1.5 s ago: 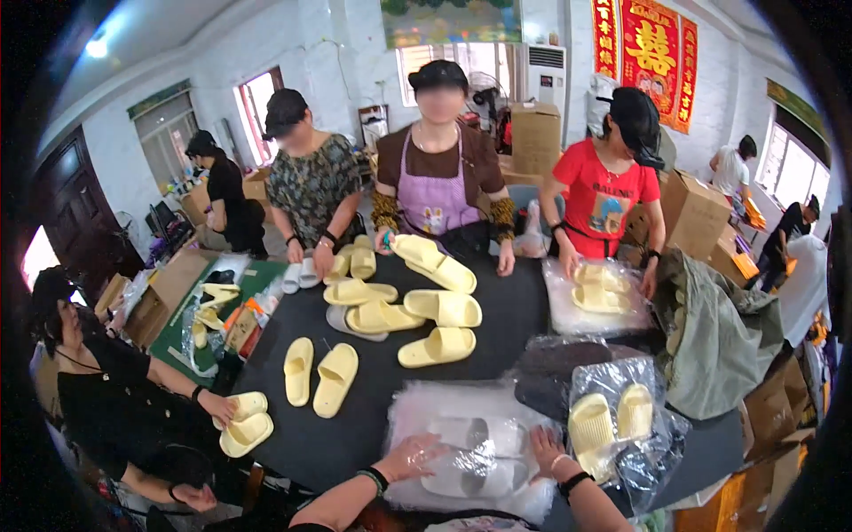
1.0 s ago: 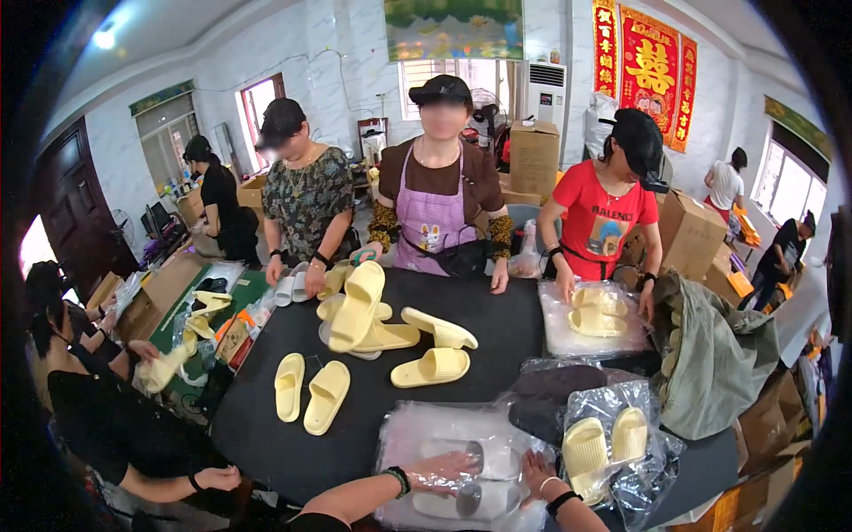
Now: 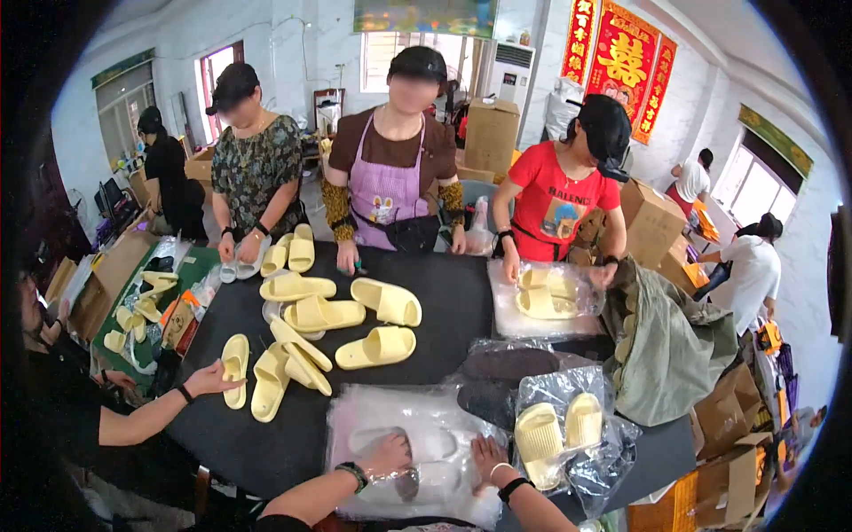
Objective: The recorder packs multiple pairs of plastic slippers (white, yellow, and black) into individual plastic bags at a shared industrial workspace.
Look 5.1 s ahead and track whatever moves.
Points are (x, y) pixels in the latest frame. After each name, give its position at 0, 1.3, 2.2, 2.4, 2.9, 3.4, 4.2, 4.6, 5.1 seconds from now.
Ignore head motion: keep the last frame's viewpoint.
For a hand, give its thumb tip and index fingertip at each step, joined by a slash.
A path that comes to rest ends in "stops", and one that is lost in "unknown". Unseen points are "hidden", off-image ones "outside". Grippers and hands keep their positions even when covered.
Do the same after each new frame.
pair of white slippers: (410, 463) (275, 426) (407, 462) (404, 467) (348, 451) (304, 382) (320, 390) (343, 414) (334, 406)
left hand: (405, 473)/(402, 464) (256, 452)/(254, 435) (404, 474)/(400, 469) (402, 475)/(399, 471) (345, 460)/(343, 457) (288, 393)/(283, 378) (310, 400)/(303, 394) (335, 425)/(329, 421) (321, 416)/(315, 410)
right hand: (476, 494)/(474, 443) (461, 482)/(463, 435) (457, 505)/(469, 453) (461, 515)/(470, 467) (470, 523)/(469, 467) stops

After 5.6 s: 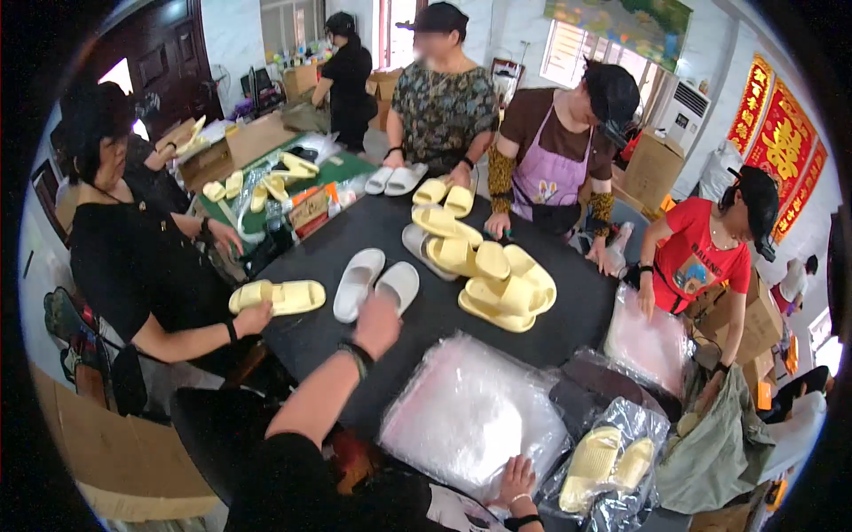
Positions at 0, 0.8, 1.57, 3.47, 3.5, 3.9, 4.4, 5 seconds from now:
pair of black slippers: hidden (620, 498) (618, 500) (462, 422) (456, 420) (468, 421) (487, 434) (488, 431)
clear plastic bag: hidden (621, 502) (618, 503) (459, 418) (453, 416) (467, 419) (483, 428) (484, 427)
left hand: (397, 318)/(390, 311) (438, 461)/(460, 427) (432, 460)/(457, 425) (410, 397)/(399, 388) (407, 397)/(396, 387) (422, 387)/(416, 383) (441, 406)/(436, 396) (431, 398)/(430, 399)
right hand: (482, 505)/(515, 458) (480, 492)/(507, 454) (567, 521)/(621, 496) (480, 474)/(504, 458) (478, 474)/(502, 456) (498, 473)/(518, 449) (496, 498)/(525, 478) (489, 508)/(526, 478)

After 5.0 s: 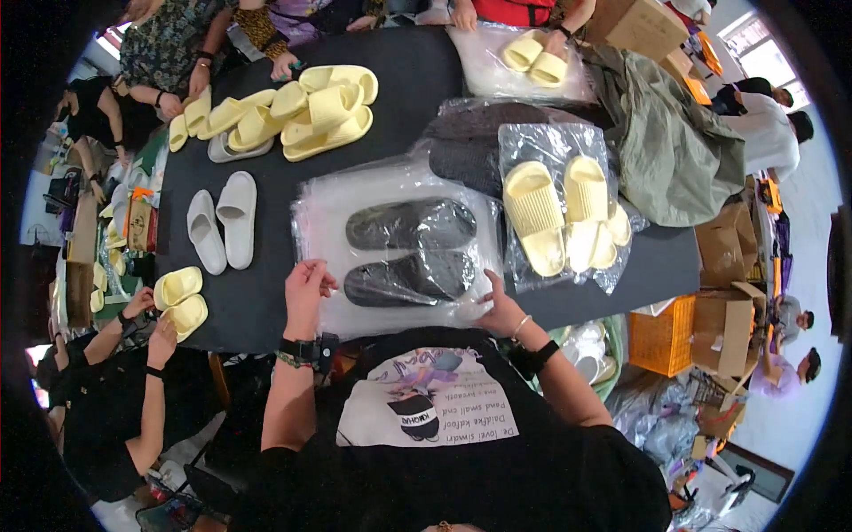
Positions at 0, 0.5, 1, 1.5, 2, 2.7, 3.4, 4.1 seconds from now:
pair of black slippers: (410, 251) (410, 259) (408, 257) (411, 258) (412, 259) (434, 256) (439, 244) (289, 264)
clear plastic bag: (402, 250) (403, 256) (403, 253) (401, 255) (404, 254) (414, 258) (422, 246) (395, 257)
left hand: (324, 265)/(327, 267) (322, 273)/(326, 275) (322, 252)/(330, 252) (316, 250)/(326, 248) (340, 281)/(347, 265) (375, 280)/(396, 243) (422, 265)/(423, 258) (257, 285)/(259, 276)
right hand: (475, 324)/(489, 271) (482, 321)/(481, 277) (469, 222)/(455, 207) (471, 271)/(462, 201) (484, 292)/(474, 217) (488, 292)/(484, 221) (488, 294)/(483, 222) (480, 296)/(470, 226)

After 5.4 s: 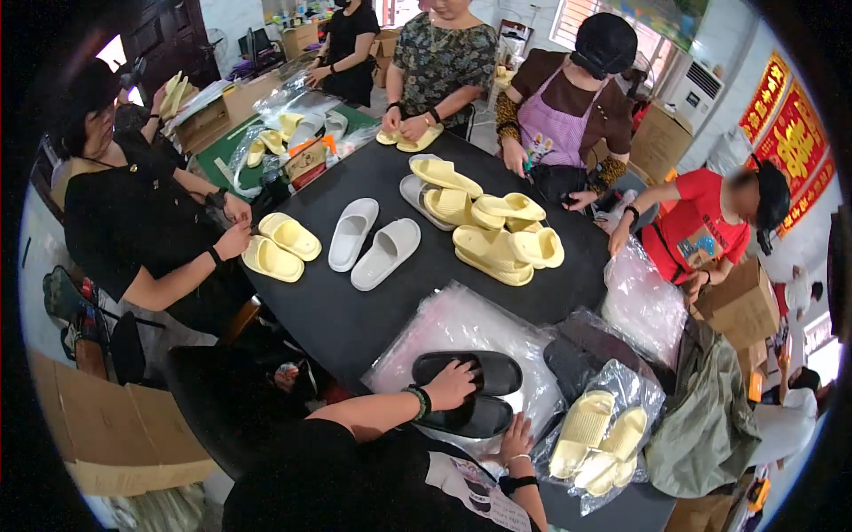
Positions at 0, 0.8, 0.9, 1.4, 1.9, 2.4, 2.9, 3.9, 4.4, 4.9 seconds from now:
pair of black slippers: (469, 392) (419, 288) (402, 238) (383, 211) stops
pair of yellow slippers: (598, 438) (598, 438) (598, 438) (598, 438) (598, 438) (594, 439) (597, 433) (561, 387) (471, 376) (474, 383)
clear plastic bag: (602, 428) (602, 428) (602, 428) (602, 428) (602, 428) (599, 426) (603, 421) (570, 381) (471, 381) (472, 385)
left hand: (465, 397)/(472, 388) (401, 295)/(404, 288) (388, 243)/(391, 232) (450, 400)/(468, 363) (433, 412)/(457, 377) (433, 414)/(456, 380) (438, 414)/(460, 379) (488, 380)/(495, 355) (425, 348)/(427, 332) (436, 331)/(443, 353)

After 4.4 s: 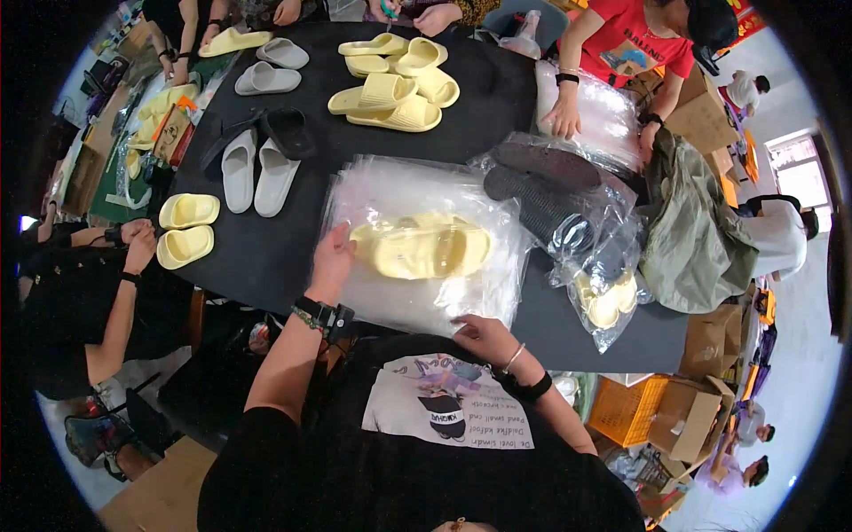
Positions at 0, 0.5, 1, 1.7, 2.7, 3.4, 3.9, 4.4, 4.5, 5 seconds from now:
pair of yellow slippers: (421, 247) (428, 254) (416, 253) (398, 234) (399, 244) (400, 245) (397, 248) (393, 267) stops
clear plastic bag: (423, 253) (427, 257) (417, 254) (398, 242) (399, 249) (404, 250) (411, 252) (412, 266) stops
left hand: (357, 241)/(353, 224) (354, 219)/(376, 238) (356, 212)/(368, 205) (328, 218)/(318, 200) (318, 224)/(325, 232) (332, 270)/(332, 248) (356, 274)/(357, 253) (360, 289)/(352, 265) (364, 290)/(359, 258) (395, 279)/(407, 251)
right hand: (462, 331)/(464, 308) (508, 271)/(515, 275) (482, 277)/(502, 263) (468, 304)/(490, 278) (485, 247)/(500, 216) (470, 309)/(492, 234) (465, 314)/(482, 243) stops

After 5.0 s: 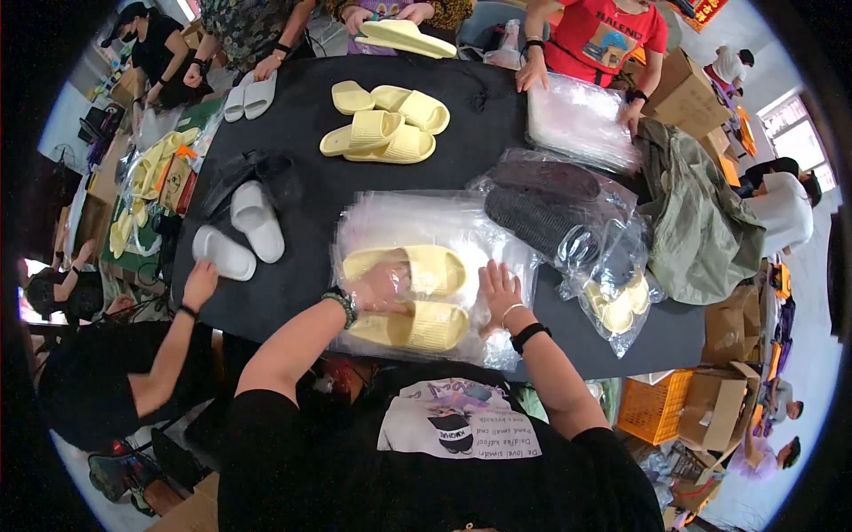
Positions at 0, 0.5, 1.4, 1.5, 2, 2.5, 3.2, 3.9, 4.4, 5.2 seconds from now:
pair of yellow slippers: (410, 298) (346, 278) (426, 291) (418, 285) (354, 262) (258, 185) stops
pair of black slippers: (539, 201) (539, 201) (539, 201) (539, 201) (539, 201) (539, 201) (552, 207) (547, 203) (545, 148) (410, 262)
clear plastic bag: (543, 198) (543, 198) (543, 198) (543, 198) (543, 198) (543, 198) (554, 208) (542, 205) (545, 152) (424, 271)
left hand: (408, 310)/(417, 281) (334, 287)/(334, 281) (427, 294)/(424, 288) (421, 290)/(417, 285) (353, 258)/(345, 257) (323, 211)/(304, 192) (411, 335)/(410, 293) (414, 333)/(414, 292) (415, 334)/(413, 293) (369, 335)/(367, 320)
right hand: (487, 338)/(485, 268) (488, 341)/(489, 270) (485, 348)/(483, 285) (486, 350)/(487, 282) (485, 349)/(489, 280) (489, 350)/(493, 281) (597, 231)/(633, 225) (554, 245)/(569, 240) (566, 213)/(569, 189) (487, 310)/(503, 299)

